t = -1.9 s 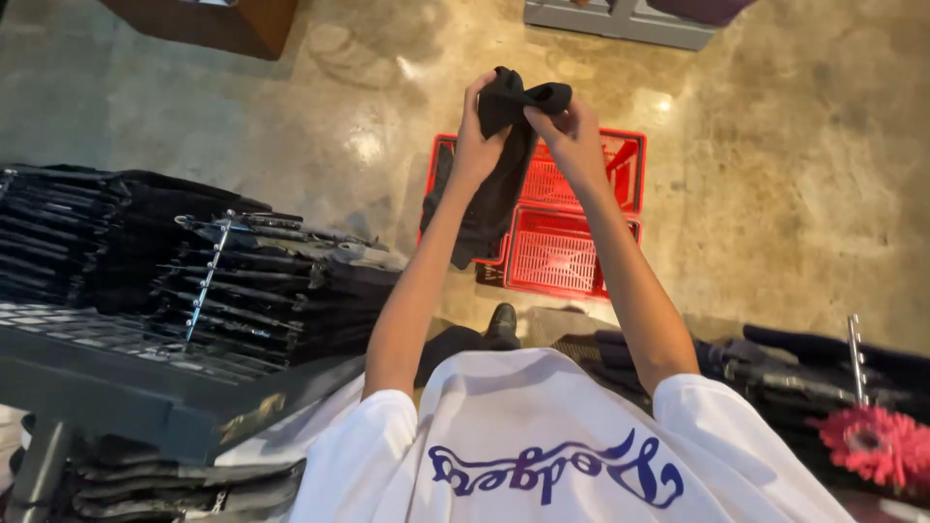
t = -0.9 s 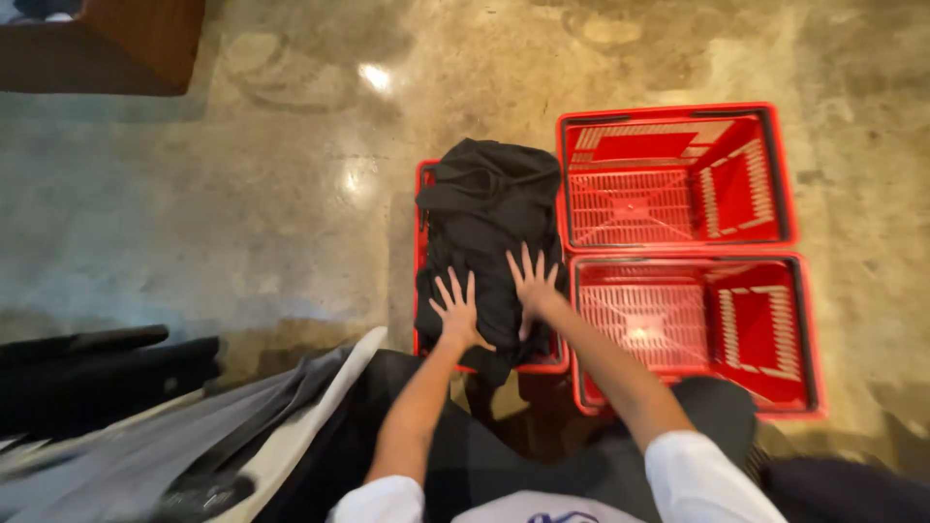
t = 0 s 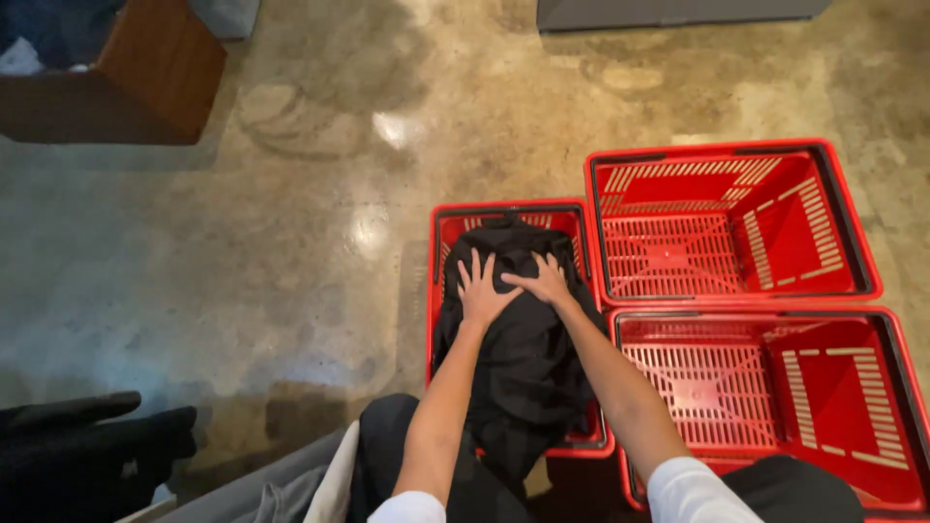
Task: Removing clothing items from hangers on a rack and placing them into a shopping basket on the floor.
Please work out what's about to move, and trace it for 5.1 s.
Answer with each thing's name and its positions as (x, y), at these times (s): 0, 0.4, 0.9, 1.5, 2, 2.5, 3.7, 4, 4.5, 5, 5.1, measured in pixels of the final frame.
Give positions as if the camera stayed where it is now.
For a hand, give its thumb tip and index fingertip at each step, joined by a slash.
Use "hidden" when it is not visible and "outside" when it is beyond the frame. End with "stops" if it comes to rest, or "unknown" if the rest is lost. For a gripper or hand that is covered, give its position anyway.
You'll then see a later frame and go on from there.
black garment: (511, 327) (521, 365) hidden hidden hidden hidden hidden hidden hidden hidden hidden
left hand: (523, 298)/(493, 259) (528, 322)/(497, 281) outside unknown
right hand: (508, 285)/(535, 254) (521, 316)/(557, 282) outside unknown

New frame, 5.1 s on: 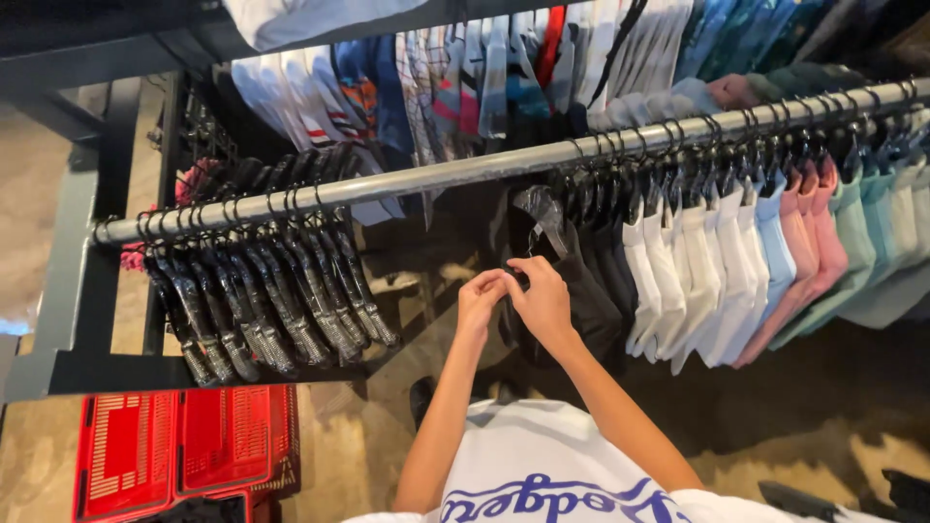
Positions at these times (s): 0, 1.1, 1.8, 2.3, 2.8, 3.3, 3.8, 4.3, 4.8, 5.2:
black garment with white tag: (573, 291) (534, 284) (497, 295) (511, 298) (495, 407) outside outside outside outside outside
black plastic hanger: (542, 215) (532, 221) (515, 249) (561, 228) stops
left hand: (504, 282)/(505, 275) (552, 288)/(524, 249) (524, 341)/(522, 327) (511, 349)/(513, 327) (469, 397)/(477, 351) outside outside outside outside outside
right hand: (509, 275)/(513, 263) (549, 296)/(554, 297) (516, 325)/(510, 311) (519, 318)/(507, 307) (494, 384)/(486, 384) outside outside outside outside outside

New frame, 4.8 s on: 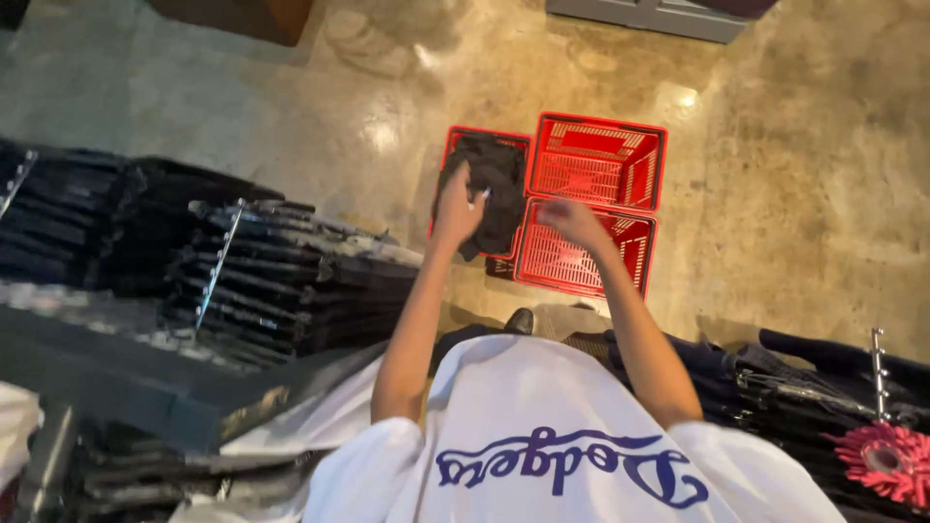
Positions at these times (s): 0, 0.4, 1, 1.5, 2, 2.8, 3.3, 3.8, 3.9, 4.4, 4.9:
black garment with white tag: (490, 200) outside stops
left hand: (481, 194)/(466, 160) (578, 323)/(588, 297) outside outside outside outside outside outside outside outside outside
right hand: (538, 218)/(541, 212) (586, 313)/(583, 305) outside outside outside outside outside outside outside outside outside

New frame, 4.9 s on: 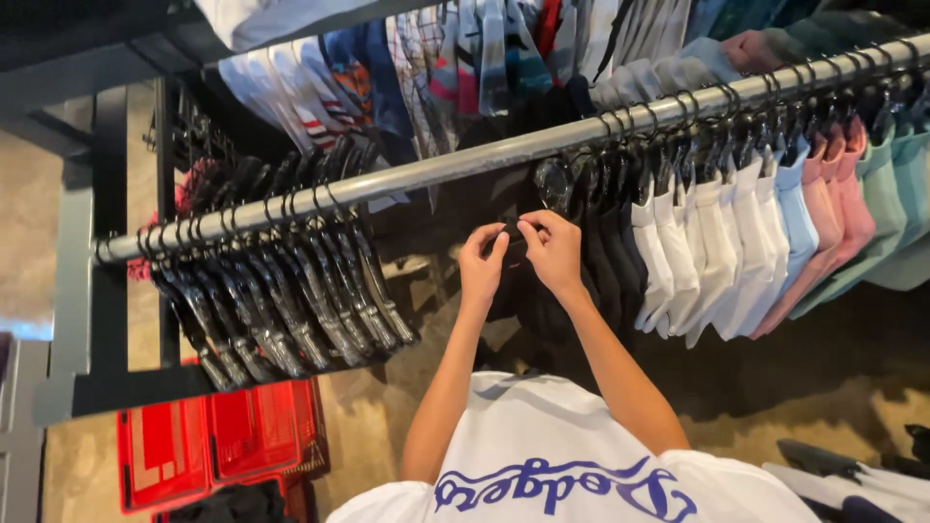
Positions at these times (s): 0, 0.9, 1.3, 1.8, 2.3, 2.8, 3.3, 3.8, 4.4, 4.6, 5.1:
black garment with brown tag: (523, 261) (536, 277) (549, 279) (533, 266) (502, 354) outside outside outside outside outside outside
black plastic hanger: (554, 186) (554, 186) (554, 186) (534, 205) (554, 215) stops
left hand: (506, 235)/(503, 226) (503, 230)/(506, 233) (550, 227)/(527, 209) (552, 304)/(557, 285) (517, 374)/(515, 366) outside outside outside outside outside outside
right hand: (521, 223)/(522, 221) (533, 233)/(532, 231) (567, 260)/(588, 236) (553, 300)/(556, 299) (499, 338)/(498, 346) outside outside outside outside outside outside

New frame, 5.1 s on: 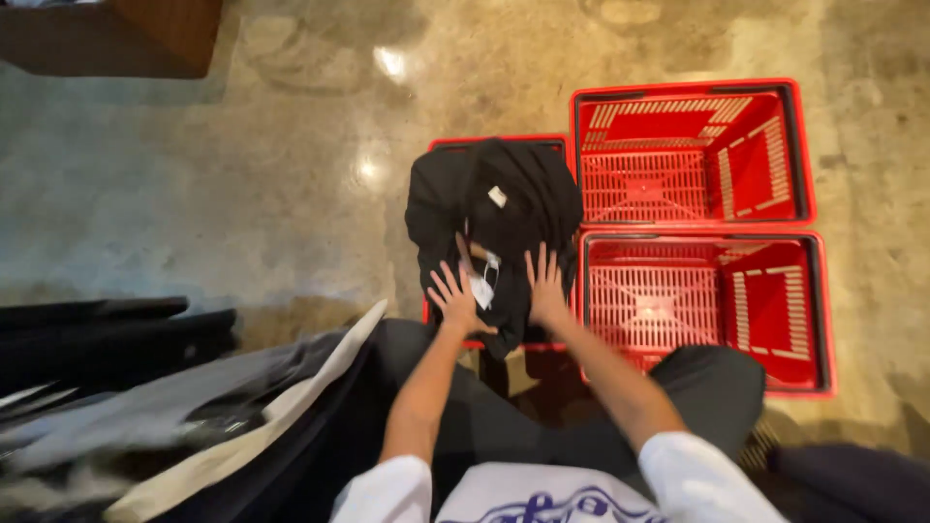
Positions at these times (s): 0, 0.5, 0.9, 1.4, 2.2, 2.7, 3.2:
black garment with brown tag: (494, 225) (485, 258) (499, 264) (488, 283) hidden hidden hidden
left hand: (495, 332)/(456, 263) (446, 267)/(427, 227) (497, 214)/(470, 198) (506, 285)/(518, 230) outside unknown
right hand: (525, 317)/(529, 255) (502, 300)/(544, 226) (507, 229)/(511, 221) (509, 246)/(508, 233) outside unknown

